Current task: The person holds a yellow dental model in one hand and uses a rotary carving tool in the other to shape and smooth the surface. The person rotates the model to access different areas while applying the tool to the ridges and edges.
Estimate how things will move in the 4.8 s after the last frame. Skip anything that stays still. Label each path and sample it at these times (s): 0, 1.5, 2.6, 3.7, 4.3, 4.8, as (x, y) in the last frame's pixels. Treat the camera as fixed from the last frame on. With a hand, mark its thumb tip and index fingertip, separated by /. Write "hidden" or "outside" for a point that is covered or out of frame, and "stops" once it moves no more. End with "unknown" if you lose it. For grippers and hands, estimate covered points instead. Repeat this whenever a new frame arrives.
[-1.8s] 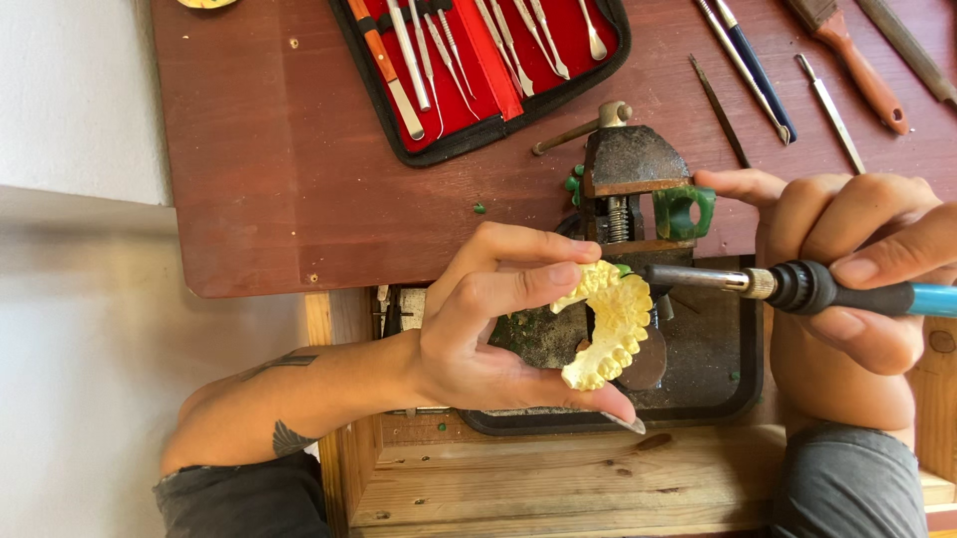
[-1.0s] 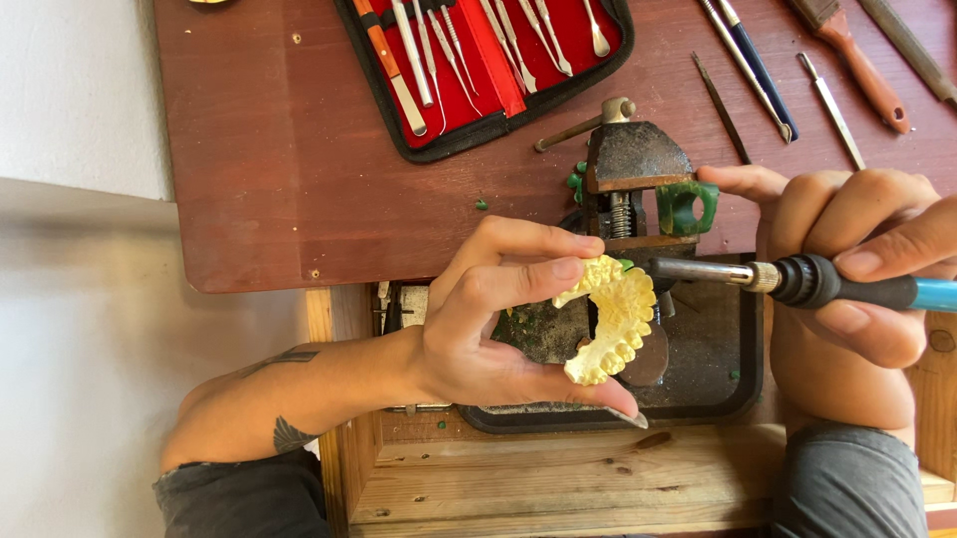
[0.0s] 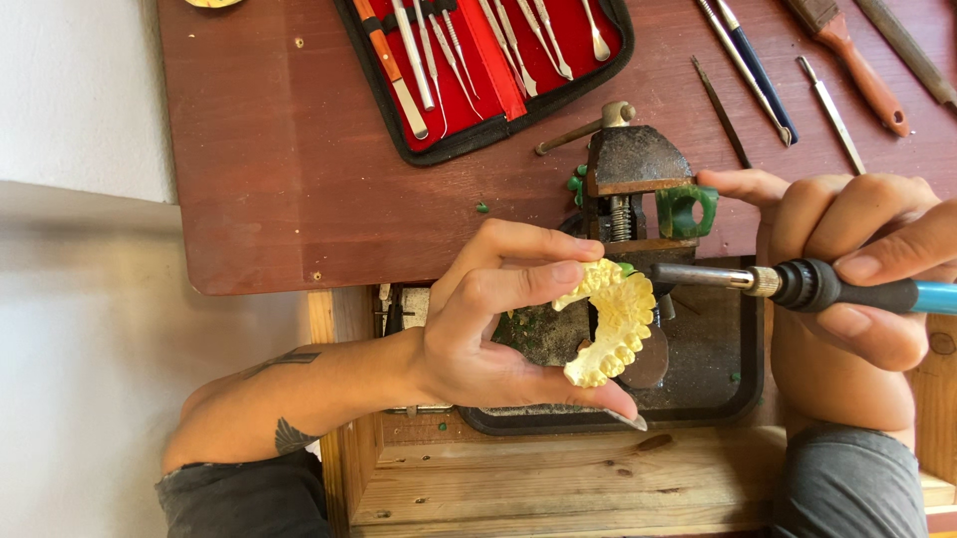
yellow dental model: (619, 321) (617, 320) (603, 280) stops
blue and black pen-shaped tool: (808, 284) (806, 280) (872, 193) (866, 185) (889, 199) (830, 270)
left hand: (628, 418)/(565, 271) (624, 419)/(560, 270) (560, 347)/(552, 178) (573, 333)/(577, 184) (563, 341)/(583, 186) (547, 331)/(592, 192)
right hand: (833, 312)/(856, 293) (836, 310)/(850, 284) (921, 201)/(920, 167) (914, 191)/(916, 158) (934, 209)/(933, 174) (882, 293)/(885, 251)

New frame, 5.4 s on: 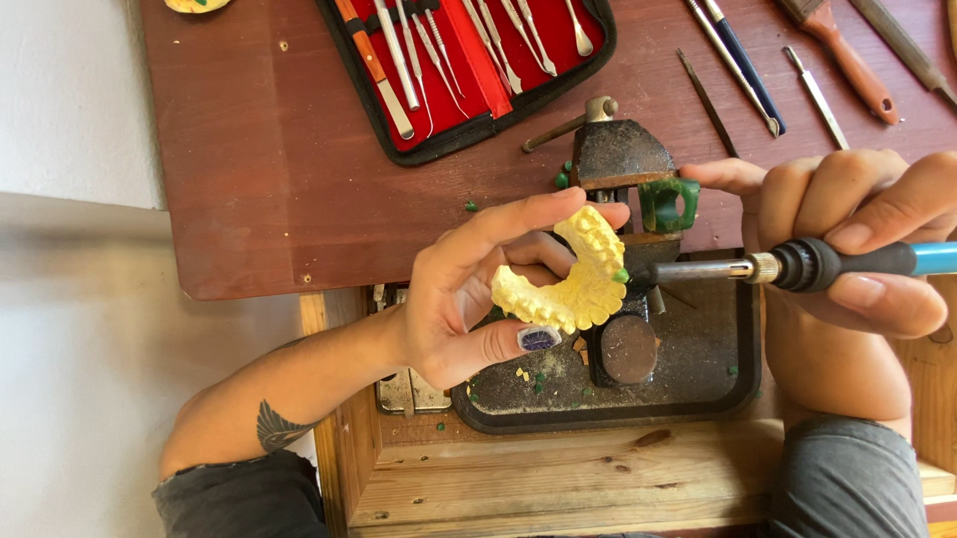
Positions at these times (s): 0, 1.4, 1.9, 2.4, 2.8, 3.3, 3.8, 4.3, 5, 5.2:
yellow dental model: (589, 284) (588, 284) (588, 283) (588, 282) (595, 313) (593, 303) (591, 295) (594, 293) (584, 276) (580, 274)
blue and black pen-shaped tool: (804, 265) (803, 266) (807, 262) (822, 259) (817, 265) (864, 186) (846, 187) (845, 187) (861, 204) (816, 255)
left hand: (532, 336)/(571, 198) (536, 343)/(573, 197) (530, 340)/(571, 195) (533, 334)/(569, 197) (577, 376)/(567, 276) (573, 384)/(538, 223) (561, 397)/(549, 224) (553, 393)/(555, 218) (529, 334)/(572, 184) (514, 316)/(575, 181)
right hand: (854, 287)/(859, 247) (851, 288)/(857, 251) (854, 286)/(859, 246) (872, 284)/(874, 246) (868, 284)/(865, 242) (907, 189)/(902, 163) (891, 193)/(885, 161) (892, 191)/(885, 159) (906, 211)/(904, 183) (859, 275)/(869, 242)

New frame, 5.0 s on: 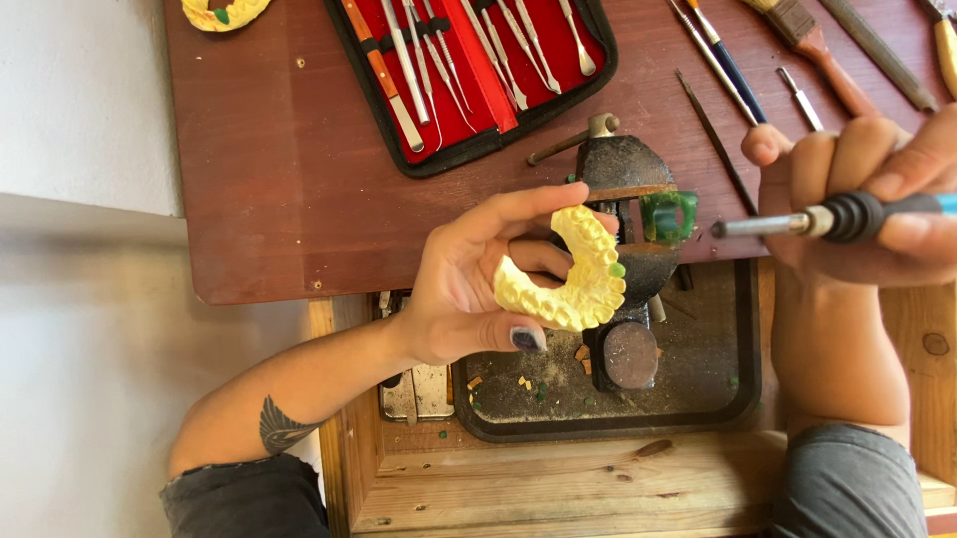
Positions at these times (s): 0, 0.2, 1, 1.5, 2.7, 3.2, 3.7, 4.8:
blue and black pen-shaped tool: (852, 217) (810, 264) (788, 271) stops
left hand: (535, 337)/(576, 195) (521, 318)/(579, 192) (524, 342)/(572, 203) (528, 342)/(572, 205) (527, 340)/(572, 203) stops
right hand: (895, 223)/(893, 197) (851, 284)/(860, 252) (819, 294)/(846, 264) (819, 298)/(842, 264) (826, 295)/(845, 260) stops

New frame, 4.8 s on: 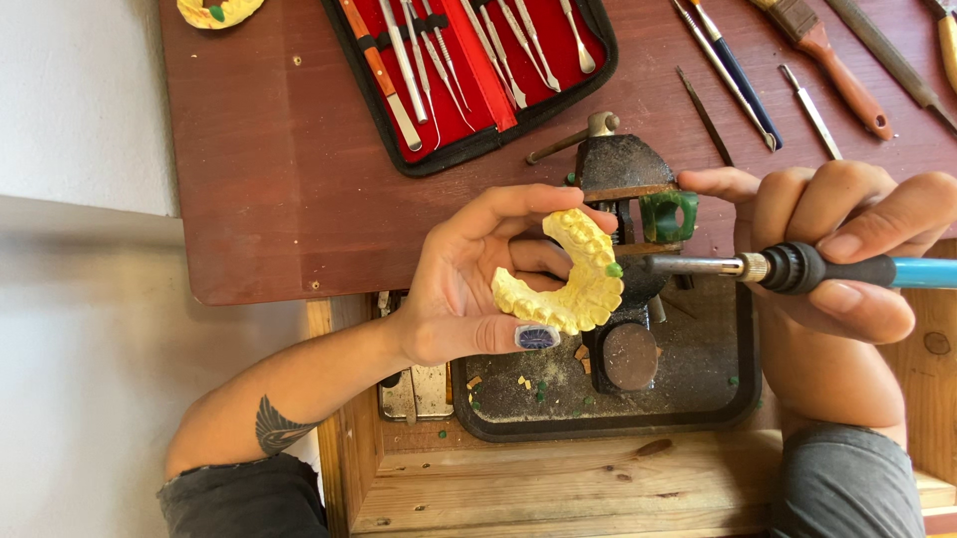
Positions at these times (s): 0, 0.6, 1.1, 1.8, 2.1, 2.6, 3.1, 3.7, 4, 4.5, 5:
yellow dental model: (588, 284) (577, 279) (581, 272) (582, 273) (582, 273) (583, 273) (583, 273) (582, 273) (582, 273) (593, 262) (571, 260)
blue and black pen-shaped tool: (792, 269) (836, 232) (830, 254) (783, 275) (783, 276) (784, 274) (783, 274) (786, 276) (815, 265) (845, 205) (841, 204)
left hand: (522, 339)/(573, 203) (519, 304)/(577, 181) (536, 280)/(563, 169) (531, 281)/(564, 176) (532, 279)/(567, 180) (532, 280)/(569, 184) (533, 281)/(569, 180) (533, 279)/(569, 182) (531, 278)/(564, 176) (532, 301)/(535, 244) (506, 278)/(544, 194)
right hand: (831, 293)/(851, 256) (879, 250)/(880, 219) (880, 269)/(873, 234) (812, 300)/(844, 262) (813, 304)/(840, 264) (812, 297)/(844, 265) (809, 298)/(840, 267) (811, 298)/(842, 266) (853, 286)/(871, 254) (890, 212)/(879, 181) (887, 208)/(880, 177)

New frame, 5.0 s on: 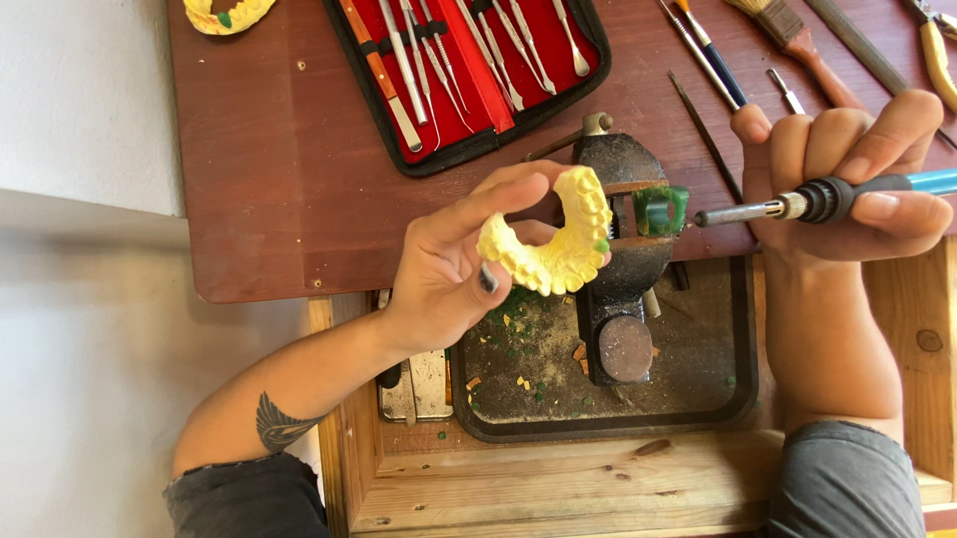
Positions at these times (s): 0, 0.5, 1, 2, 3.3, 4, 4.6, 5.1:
yellow dental model: (565, 253) (560, 265) (557, 264) (544, 289) (549, 302) stops
blue and black pen-shaped tool: (825, 200) (821, 202) (822, 202) (797, 298) (749, 302) stops
left hand: (503, 270)/(539, 190) (484, 313)/(543, 201) (499, 279)/(542, 166) (495, 292)/(551, 186) (521, 335)/(550, 225) stops
right hand: (869, 204)/(862, 174) (862, 203)/(862, 176) (864, 208)/(861, 178) (835, 322)/(850, 287) (777, 326)/(807, 303) stops

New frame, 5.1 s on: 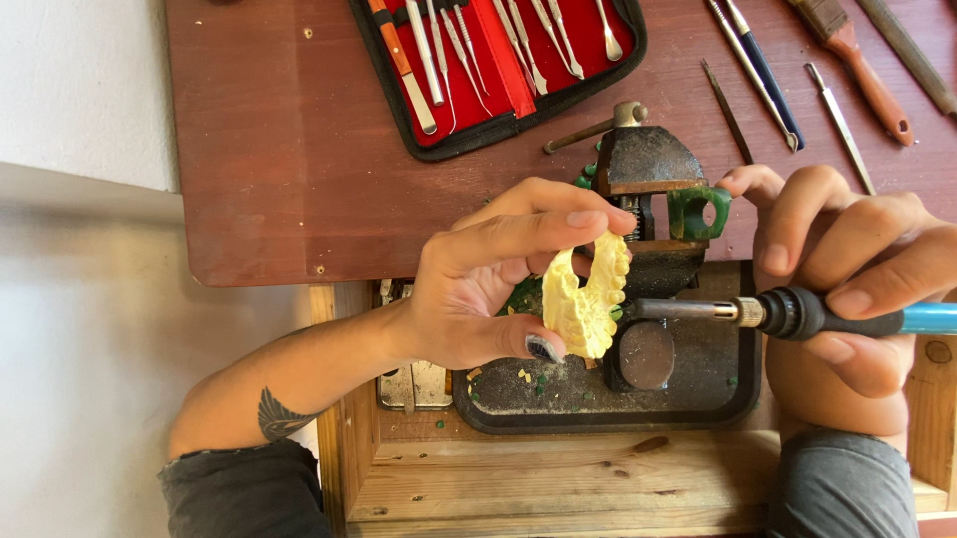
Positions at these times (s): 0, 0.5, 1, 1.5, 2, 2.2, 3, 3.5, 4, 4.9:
yellow dental model: (585, 311) (584, 309) (583, 309) (584, 311) (583, 310) (583, 310) (617, 325) (616, 326) (612, 318) (615, 318)
blue and black pen-shaped tool: (790, 312) (792, 313) (796, 311) (793, 310) (796, 310) (794, 312) (865, 260) (834, 286) (899, 233) (888, 228)
left hand: (549, 341)/(591, 226) (551, 344)/(594, 226) (548, 342)/(590, 229) (548, 342)/(591, 228) (549, 343)/(592, 228) (549, 343)/(592, 228) (558, 395)/(586, 351) (565, 387)/(594, 365) (572, 380)/(589, 273) (589, 377)/(598, 248)
right hand: (823, 342)/(857, 317) (828, 344)/(861, 316) (832, 342)/(861, 315) (823, 341)/(861, 313) (832, 339)/(861, 314) (828, 340)/(861, 313) (903, 285)/(922, 247) (876, 309)/(895, 272) (944, 249)/(946, 227) (944, 236)/(936, 221)

